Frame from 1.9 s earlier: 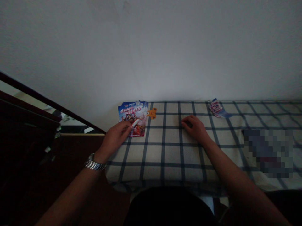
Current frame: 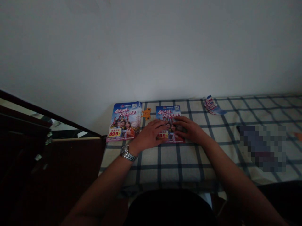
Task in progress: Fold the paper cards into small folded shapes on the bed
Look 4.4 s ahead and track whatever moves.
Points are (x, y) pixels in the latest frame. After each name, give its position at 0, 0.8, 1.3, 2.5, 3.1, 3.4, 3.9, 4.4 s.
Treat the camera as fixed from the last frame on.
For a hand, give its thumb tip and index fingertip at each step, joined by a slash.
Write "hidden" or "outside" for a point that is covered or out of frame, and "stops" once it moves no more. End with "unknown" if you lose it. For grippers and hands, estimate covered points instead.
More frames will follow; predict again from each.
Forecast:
colorful paper flyer: (169, 124) (169, 122) (169, 129) (171, 132) stops
left hand: (168, 139)/(171, 129) (165, 132)/(168, 130) (164, 133)/(165, 128) (164, 130)/(164, 120) (163, 130)/(163, 123) stops
right hand: (176, 133)/(172, 125) (177, 135)/(173, 128) (177, 131)/(176, 130) (176, 129)/(175, 122) (177, 128)/(175, 122) (177, 128)/(176, 122) stops

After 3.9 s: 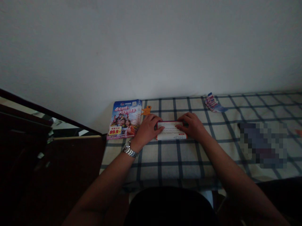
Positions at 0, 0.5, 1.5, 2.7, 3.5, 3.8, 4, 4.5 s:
left hand: (163, 128)/(163, 122) (163, 127)/(162, 122) (163, 127)/(162, 122) (163, 127)/(166, 122) (166, 127)/(169, 125) (169, 132)/(171, 129) stops
right hand: (177, 126)/(178, 121) (178, 125)/(178, 121) (178, 125)/(178, 122) (178, 125)/(177, 121) (177, 125)/(176, 126) (178, 126)/(177, 126) (178, 126)/(176, 126) (177, 128)/(174, 127)

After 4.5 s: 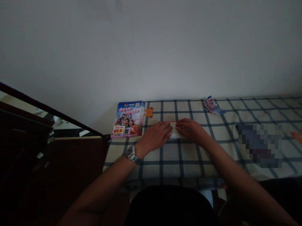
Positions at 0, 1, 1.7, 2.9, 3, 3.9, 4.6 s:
right hand: (178, 129)/(175, 127) (177, 136)/(174, 130) (174, 137)/(174, 130) stops

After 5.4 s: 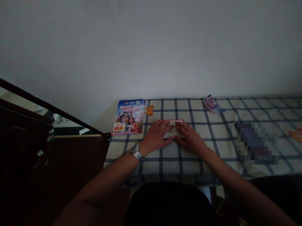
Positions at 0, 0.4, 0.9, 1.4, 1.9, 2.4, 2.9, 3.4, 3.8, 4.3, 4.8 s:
left hand: (172, 138)/(173, 126) (173, 138)/(174, 127) (173, 138)/(174, 126) (172, 138)/(174, 127) (172, 138)/(174, 127) (173, 138)/(174, 126) (173, 137)/(173, 127) (172, 138)/(174, 127) (170, 138)/(174, 126) (168, 138)/(175, 127) (162, 137)/(167, 124)
right hand: (177, 136)/(173, 126) (176, 137)/(174, 131) (177, 137)/(176, 137) (178, 137)/(177, 137) (186, 137)/(184, 138) (182, 135)/(179, 128) (176, 136)/(175, 122) stops

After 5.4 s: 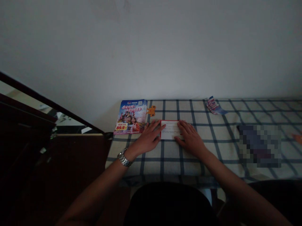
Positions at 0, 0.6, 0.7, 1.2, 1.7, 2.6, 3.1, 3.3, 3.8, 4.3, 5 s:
left hand: (158, 137)/(166, 126) (168, 145)/(174, 137) (169, 145)/(175, 136) (176, 143)/(177, 132) (179, 146)/(181, 135) (178, 147)/(181, 135) (176, 141)/(179, 134) stops
right hand: (176, 137)/(177, 123) (177, 136)/(176, 124) (178, 134)/(177, 123) (179, 132)/(176, 127) (181, 126)/(177, 122) (181, 114)/(181, 114) (181, 124)/(180, 123) (180, 126)/(180, 125) (181, 138)/(178, 126) (181, 127)/(181, 125) (181, 113)/(181, 115)

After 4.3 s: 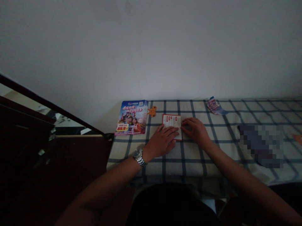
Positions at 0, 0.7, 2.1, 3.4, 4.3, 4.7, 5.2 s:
colorful paper flyer: (172, 127) (172, 127) (170, 122) (170, 122) (171, 121) (171, 123) (171, 124)
left hand: (176, 141)/(180, 135) (176, 142)/(180, 136) (174, 133)/(176, 129) (169, 127)/(169, 124) (167, 123)/(169, 115) (166, 124)/(168, 117) (166, 125)/(168, 117)
right hand: (182, 127)/(182, 126) (182, 114)/(181, 115) (179, 123)/(177, 120) (180, 126)/(179, 126) (177, 120)/(177, 115) (177, 123)/(176, 116) (176, 124)/(176, 119)

